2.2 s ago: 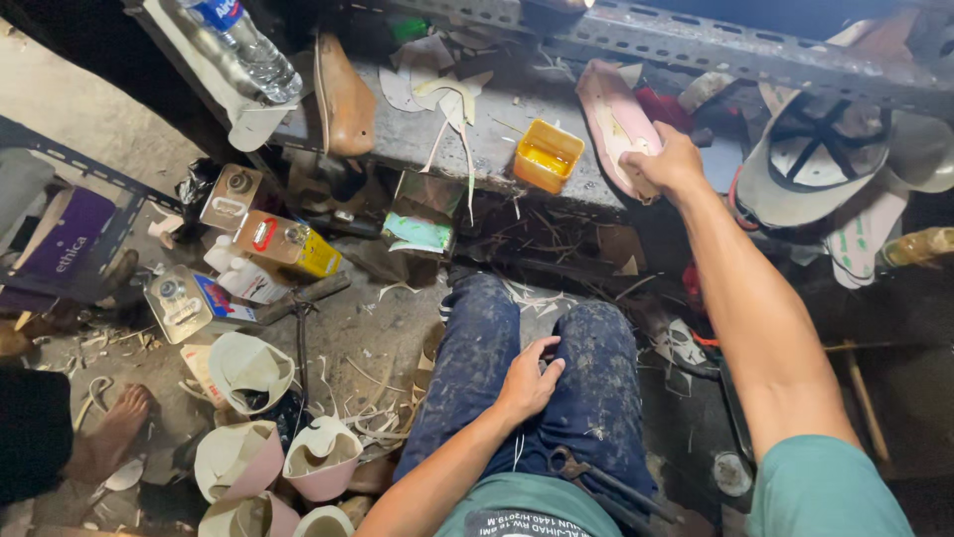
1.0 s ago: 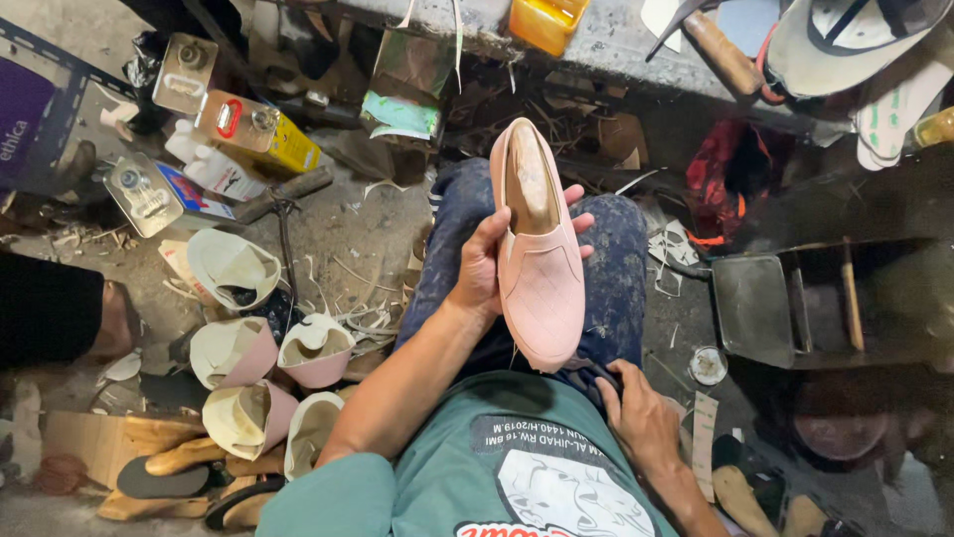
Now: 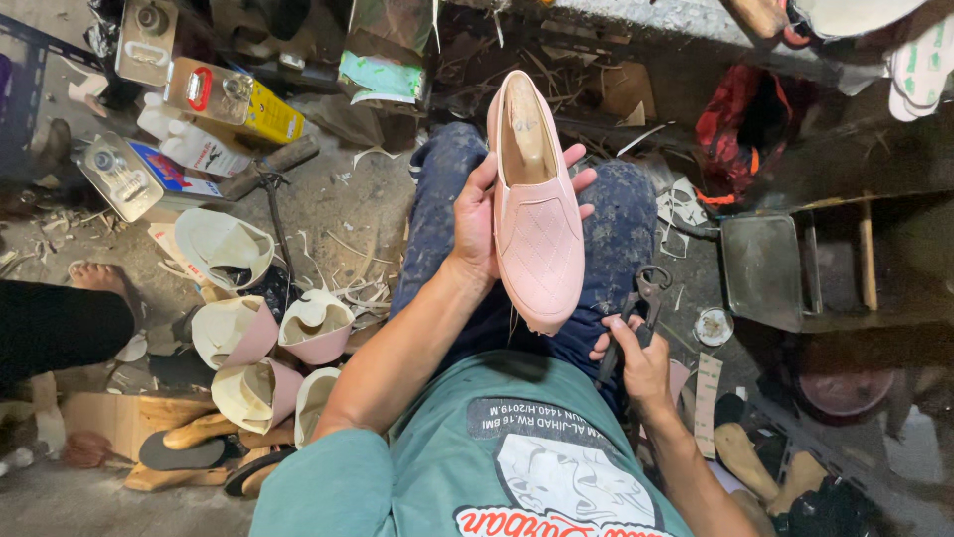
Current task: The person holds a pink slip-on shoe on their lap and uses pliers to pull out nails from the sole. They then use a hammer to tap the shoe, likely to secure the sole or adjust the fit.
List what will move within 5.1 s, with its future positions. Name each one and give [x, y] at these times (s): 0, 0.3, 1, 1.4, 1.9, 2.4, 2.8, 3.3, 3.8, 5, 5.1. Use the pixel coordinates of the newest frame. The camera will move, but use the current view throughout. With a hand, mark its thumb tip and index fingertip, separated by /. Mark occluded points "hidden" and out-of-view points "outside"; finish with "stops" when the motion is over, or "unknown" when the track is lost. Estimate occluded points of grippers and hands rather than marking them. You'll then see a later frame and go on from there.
pink slip-on shoe on a wooden last: [534, 204] [541, 206] [554, 222] [557, 196] [566, 230] [602, 221] [608, 216] [580, 218] [608, 205] [612, 218] [613, 217]
dark metal pliers: [635, 316] [636, 315] [629, 314] [633, 299] [646, 278] [643, 253] [644, 270] [649, 279] [640, 251] [647, 250] [649, 248]
left hand: [493, 156]/[552, 134] [501, 163]/[561, 134] [588, 196]/[557, 155] [575, 195]/[577, 116] [607, 229]/[607, 150] [597, 233]/[607, 177] [597, 236]/[613, 183] [595, 226]/[591, 160] [585, 231]/[609, 173] [601, 230]/[612, 182] [604, 236]/[616, 185]
right hand: [616, 320]/[604, 322] [617, 320]/[604, 323] [608, 322]/[597, 327] [603, 326]/[603, 314] [642, 299]/[644, 269] [687, 278]/[674, 243] [672, 310]/[691, 297] [664, 298]/[658, 288] [670, 268]/[634, 257] [720, 280]/[689, 235] [722, 276]/[692, 235]

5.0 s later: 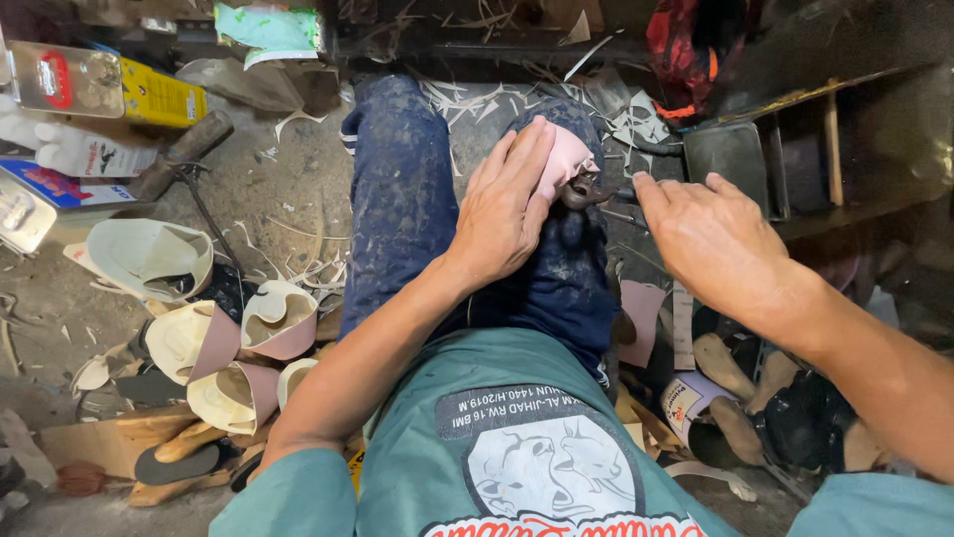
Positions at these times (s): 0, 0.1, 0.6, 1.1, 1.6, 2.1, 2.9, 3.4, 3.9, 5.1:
pink slip-on shoe on a wooden last: [555, 172] [556, 170] [551, 166] [477, 167] [486, 213] [497, 154] [542, 199] [551, 208] [547, 153] [561, 174]
dark metal pliers: [599, 198] [601, 197] [600, 215] [684, 220] [669, 216] [634, 254] [608, 318] [638, 329] [631, 252] [669, 289]
left hand: [545, 188]/[549, 129] [549, 193]/[554, 132] [542, 187]/[549, 125] [435, 185]/[337, 114] [541, 259]/[554, 156] [529, 180]/[508, 96] [549, 242]/[583, 192] [571, 264]/[608, 225] [558, 209]/[606, 138] [610, 227]/[652, 182]
right hand: [680, 222]/[643, 175] [682, 218]/[646, 175] [614, 249]/[627, 274] [661, 242]/[654, 238] [649, 233]/[639, 224] [619, 260]/[600, 255] [615, 363]/[562, 335] [640, 377]/[647, 413] [620, 290]/[610, 307] [664, 340]/[657, 333]

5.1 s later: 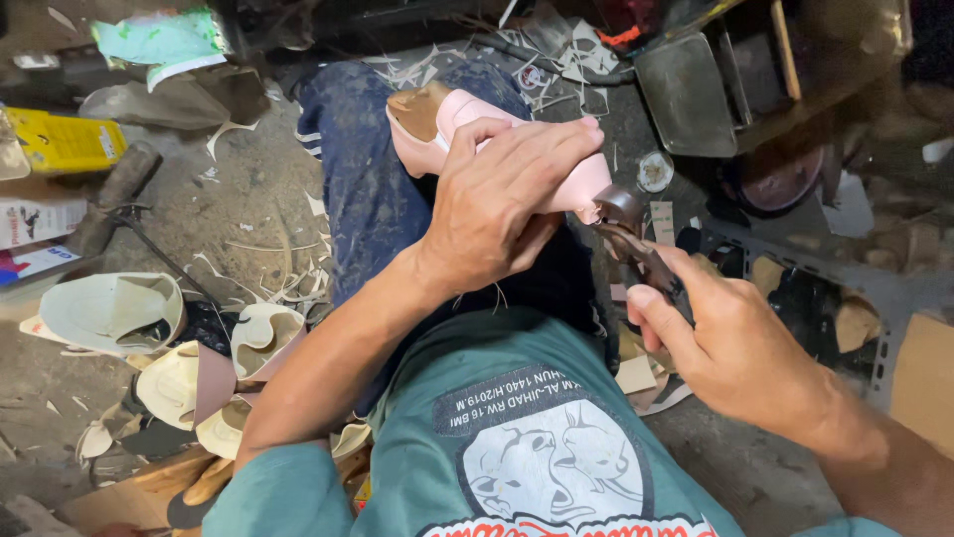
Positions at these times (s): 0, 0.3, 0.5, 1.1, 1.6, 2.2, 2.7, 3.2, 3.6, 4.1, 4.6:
pink slip-on shoe on a wooden last: [499, 149] [494, 119] [492, 116] [456, 203] [463, 189] [467, 173] [462, 140] [480, 168] [458, 136] [465, 161] [451, 184]
dark metal pliers: [635, 242] [631, 211] [627, 208] [603, 336] [603, 298] [604, 277] [594, 240] [620, 274] [606, 221] [606, 278] [572, 277]
left hand: [563, 194]/[594, 139] [576, 159]/[587, 96] [576, 156]/[587, 92] [510, 271]/[457, 232] [524, 252]/[542, 192] [522, 230]/[545, 173] [529, 201]/[527, 121] [538, 226]/[564, 171] [533, 178]/[541, 114] [513, 223]/[546, 170] [505, 244]/[506, 173]
right hand: [639, 295]/[632, 288] [628, 254]/[620, 265] [624, 252]/[616, 261] [597, 352]/[601, 324] [610, 338]/[584, 316] [603, 322]/[583, 294] [588, 284]/[586, 287] [634, 331]/[620, 284] [608, 271]/[601, 268] [607, 307]/[616, 327] [571, 296]/[579, 299]

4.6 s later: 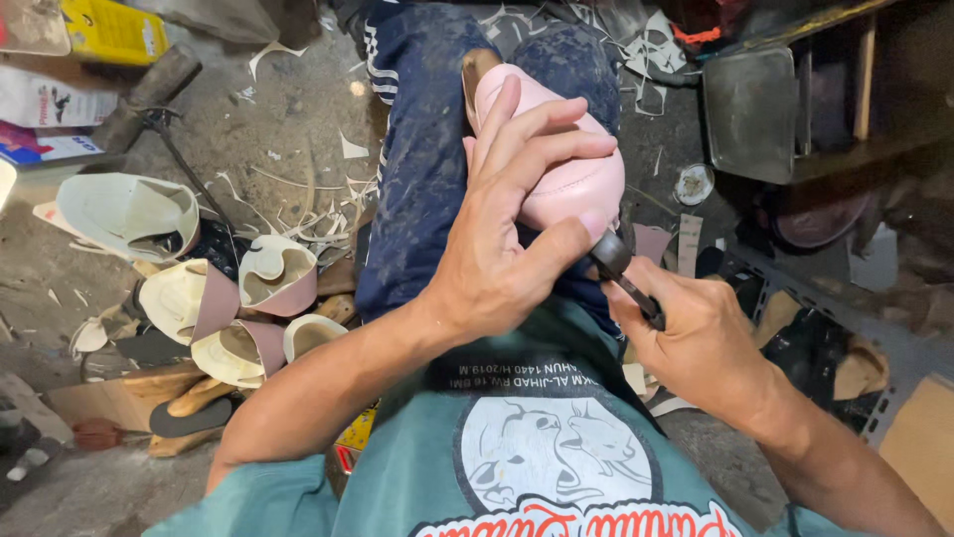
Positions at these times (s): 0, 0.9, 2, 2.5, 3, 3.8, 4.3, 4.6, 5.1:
pink slip-on shoe on a wooden last: [544, 152] [525, 169] [501, 152] [508, 134] [495, 119] [477, 122] [478, 116] [489, 115] [514, 104]
dark metal pliers: [623, 274] hidden [557, 252] [557, 252] hidden hidden hidden hidden hidden
left hand: [587, 226]/[606, 152] [579, 302]/[577, 283] [513, 86]/[494, 19] [527, 76]/[516, 24] [517, 61]/[508, 11] [497, 65]/[492, 11] [493, 62]/[489, 10] [506, 67]/[504, 21] [529, 58]/[524, 18]
right hand: [620, 293]/[627, 298] [642, 202]/[655, 149] outside outside outside outside outside outside outside

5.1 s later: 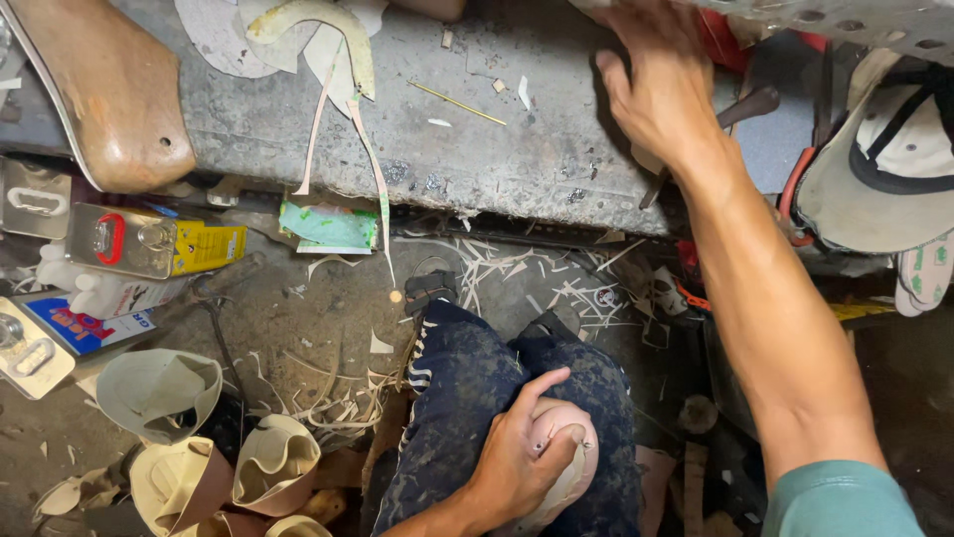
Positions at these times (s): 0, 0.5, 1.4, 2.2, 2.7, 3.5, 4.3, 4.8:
pink slip-on shoe on a wooden last: [555, 459] [554, 456] [554, 455] [556, 455] [555, 483] outside outside outside
left hand: [573, 429]/[567, 370] [570, 425]/[567, 369] [570, 425]/[562, 368] [574, 424]/[565, 369] [574, 493]/[556, 416] outside outside outside/[611, 512]
right hand: [613, 52]/[605, 28] [679, 40]/[686, 53] [615, 72]/[597, 42] [589, 102]/[597, 104] [608, 198]/[623, 250] outside outside [654, 486]/[663, 508]

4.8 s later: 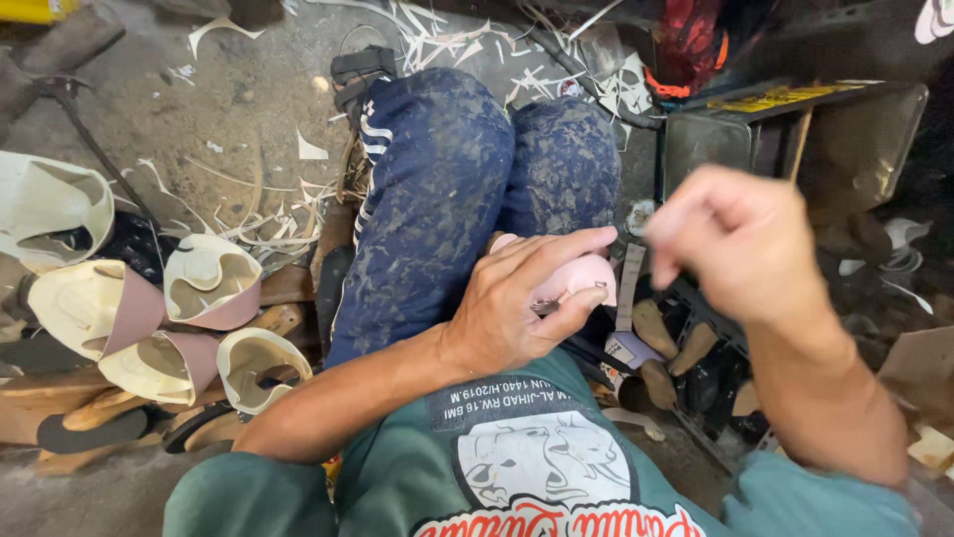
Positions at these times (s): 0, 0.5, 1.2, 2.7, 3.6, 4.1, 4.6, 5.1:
pink slip-on shoe on a wooden last: [555, 277] [544, 263] [556, 268] [561, 273] [539, 245] [534, 234] [529, 236] [532, 244]
cobbler's hammer with wooden handle: hidden hidden [825, 298] [746, 184] [789, 188] [708, 110] [690, 195] [719, 213]
left hand: [594, 288]/[604, 236] [571, 275]/[565, 202] [573, 277]/[562, 193] [574, 290]/[567, 195] [558, 233]/[543, 132] [557, 199]/[541, 106] [550, 197]/[535, 98] [546, 220]/[534, 106]
right hand: [647, 215]/[655, 236] outside [773, 348]/[748, 304] [753, 254]/[705, 251] [751, 234]/[734, 220] [692, 171]/[678, 170] [668, 226]/[674, 219] [685, 218]/[674, 216]

